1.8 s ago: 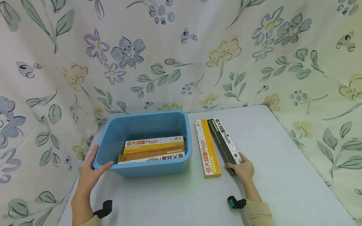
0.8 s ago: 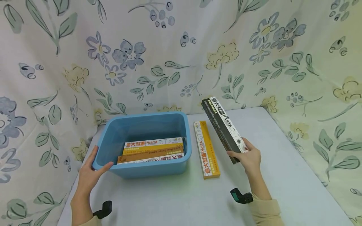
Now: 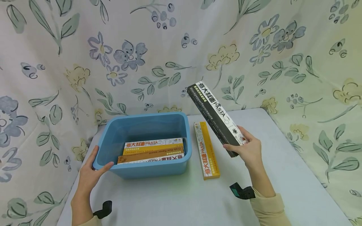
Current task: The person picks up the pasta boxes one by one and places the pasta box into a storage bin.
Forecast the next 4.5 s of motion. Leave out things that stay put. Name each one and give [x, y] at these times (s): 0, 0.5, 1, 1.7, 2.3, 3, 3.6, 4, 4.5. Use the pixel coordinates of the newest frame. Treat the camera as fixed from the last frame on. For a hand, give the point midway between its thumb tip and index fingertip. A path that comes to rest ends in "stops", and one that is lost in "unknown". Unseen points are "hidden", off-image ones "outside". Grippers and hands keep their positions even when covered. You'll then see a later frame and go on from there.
black and white pasta box: [217, 117] [199, 122] [184, 121] [165, 131] [157, 135] [157, 137] [153, 137] [150, 136] [153, 142]
right hand: [232, 135] [218, 136] [204, 132] [188, 136] [175, 133] [167, 132] [164, 132] [161, 132] [164, 131]

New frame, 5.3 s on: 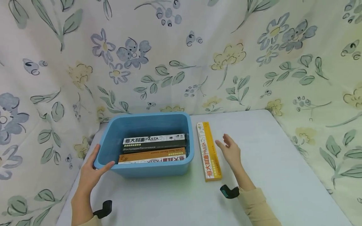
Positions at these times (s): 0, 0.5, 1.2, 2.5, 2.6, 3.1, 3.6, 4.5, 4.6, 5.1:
yellow and white pasta box: [209, 151] [209, 150] [209, 149] [226, 132] [227, 131] [218, 128] [192, 135] [164, 146] [161, 147] [159, 151]
right hand: [220, 138] [212, 166] [211, 166] [231, 149] [232, 147] [229, 143] [208, 148] [187, 144] [184, 144] [173, 144]

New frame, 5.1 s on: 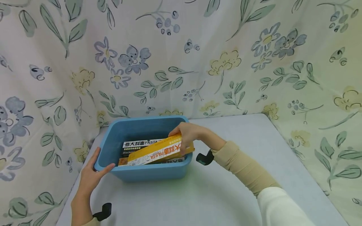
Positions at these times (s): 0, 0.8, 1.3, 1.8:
yellow and white pasta box: [158, 151] [146, 153] [149, 159] [150, 158]
right hand: [172, 146] [158, 148] [162, 155] [178, 133]

